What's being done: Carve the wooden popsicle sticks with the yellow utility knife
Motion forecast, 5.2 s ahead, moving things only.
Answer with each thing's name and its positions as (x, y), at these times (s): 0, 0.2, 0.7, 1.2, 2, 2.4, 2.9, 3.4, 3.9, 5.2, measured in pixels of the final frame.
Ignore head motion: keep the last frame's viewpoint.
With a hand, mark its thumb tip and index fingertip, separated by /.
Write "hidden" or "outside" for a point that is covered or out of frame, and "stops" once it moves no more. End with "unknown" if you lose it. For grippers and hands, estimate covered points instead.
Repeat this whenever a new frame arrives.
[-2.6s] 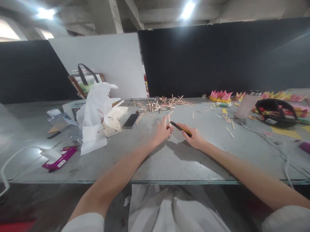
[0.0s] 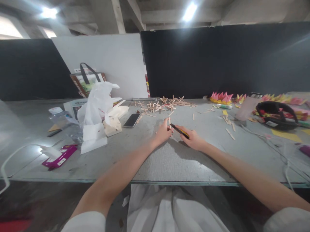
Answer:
wooden popsicle stick: (170, 123) (169, 123) (169, 123) (169, 122) (170, 122) (170, 120) (171, 119) (163, 127) (168, 120) (170, 121)
left hand: (172, 129)/(171, 119) (172, 129)/(171, 119) (172, 129)/(171, 119) (171, 128)/(171, 119) (172, 129)/(172, 118) (170, 125)/(173, 114) (166, 126)/(174, 114) (162, 121)/(167, 111) (172, 124)/(167, 112) (171, 125)/(171, 116)
right hand: (181, 135)/(174, 126) (181, 134)/(174, 125) (181, 135)/(174, 126) (180, 135)/(173, 125) (183, 129)/(176, 125) (183, 131)/(177, 123) (183, 130)/(176, 122) (183, 131)/(175, 127) (184, 129)/(178, 122) (182, 131)/(177, 123)

